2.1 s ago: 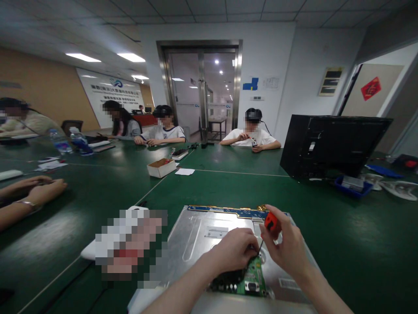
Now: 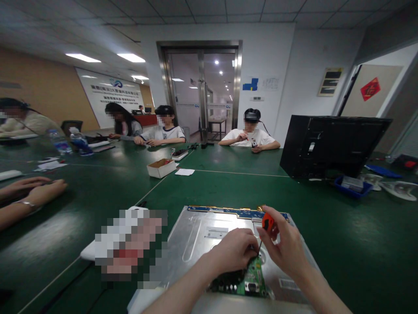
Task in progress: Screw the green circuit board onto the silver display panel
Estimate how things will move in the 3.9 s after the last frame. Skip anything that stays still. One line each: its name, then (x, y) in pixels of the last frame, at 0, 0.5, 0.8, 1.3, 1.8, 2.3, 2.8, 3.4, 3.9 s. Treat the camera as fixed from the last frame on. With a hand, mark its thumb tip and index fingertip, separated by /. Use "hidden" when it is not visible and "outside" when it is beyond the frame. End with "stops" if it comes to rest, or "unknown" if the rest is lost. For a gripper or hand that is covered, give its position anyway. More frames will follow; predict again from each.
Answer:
right hand: (263, 226)/(261, 209) (263, 225)/(263, 211) (264, 226)/(261, 209) (262, 225)/(262, 212) (270, 224)/(263, 207) (263, 225)/(264, 212) (267, 224)/(266, 210) (273, 224)/(264, 209) (266, 223)/(263, 211)

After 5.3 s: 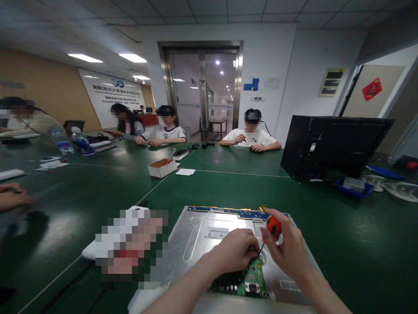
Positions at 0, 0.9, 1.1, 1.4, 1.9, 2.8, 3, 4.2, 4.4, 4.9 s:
orange-handled screwdriver: (271, 231) (269, 229) (268, 227) (267, 226) (270, 227) (269, 227) (265, 227) stops
right hand: (265, 227)/(265, 214) (263, 225)/(262, 213) (264, 224)/(262, 208) (267, 224)/(265, 204) (264, 225)/(266, 215) (265, 225)/(267, 214) (267, 224)/(261, 209) (263, 225)/(261, 207) (264, 224)/(262, 205) (263, 225)/(264, 209)

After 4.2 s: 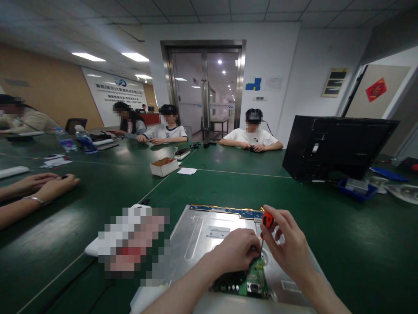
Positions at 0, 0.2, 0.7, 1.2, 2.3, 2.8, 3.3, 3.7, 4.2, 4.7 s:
right hand: (266, 225)/(263, 208) (267, 224)/(265, 205) (266, 225)/(267, 209) (270, 225)/(264, 207) (265, 226)/(272, 213) (271, 225)/(266, 208) (265, 225)/(269, 213) (270, 225)/(268, 207) (269, 224)/(264, 209) (266, 225)/(267, 214)

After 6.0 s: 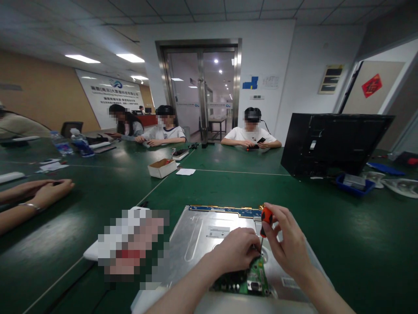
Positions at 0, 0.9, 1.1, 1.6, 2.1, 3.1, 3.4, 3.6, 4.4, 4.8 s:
right hand: (268, 223)/(264, 207) (264, 224)/(269, 211) (266, 222)/(271, 212) (270, 221)/(262, 206) (265, 223)/(270, 211) (266, 222)/(272, 211) (268, 221)/(266, 208) (268, 222)/(266, 208) (270, 222)/(266, 207) (265, 223)/(272, 211)

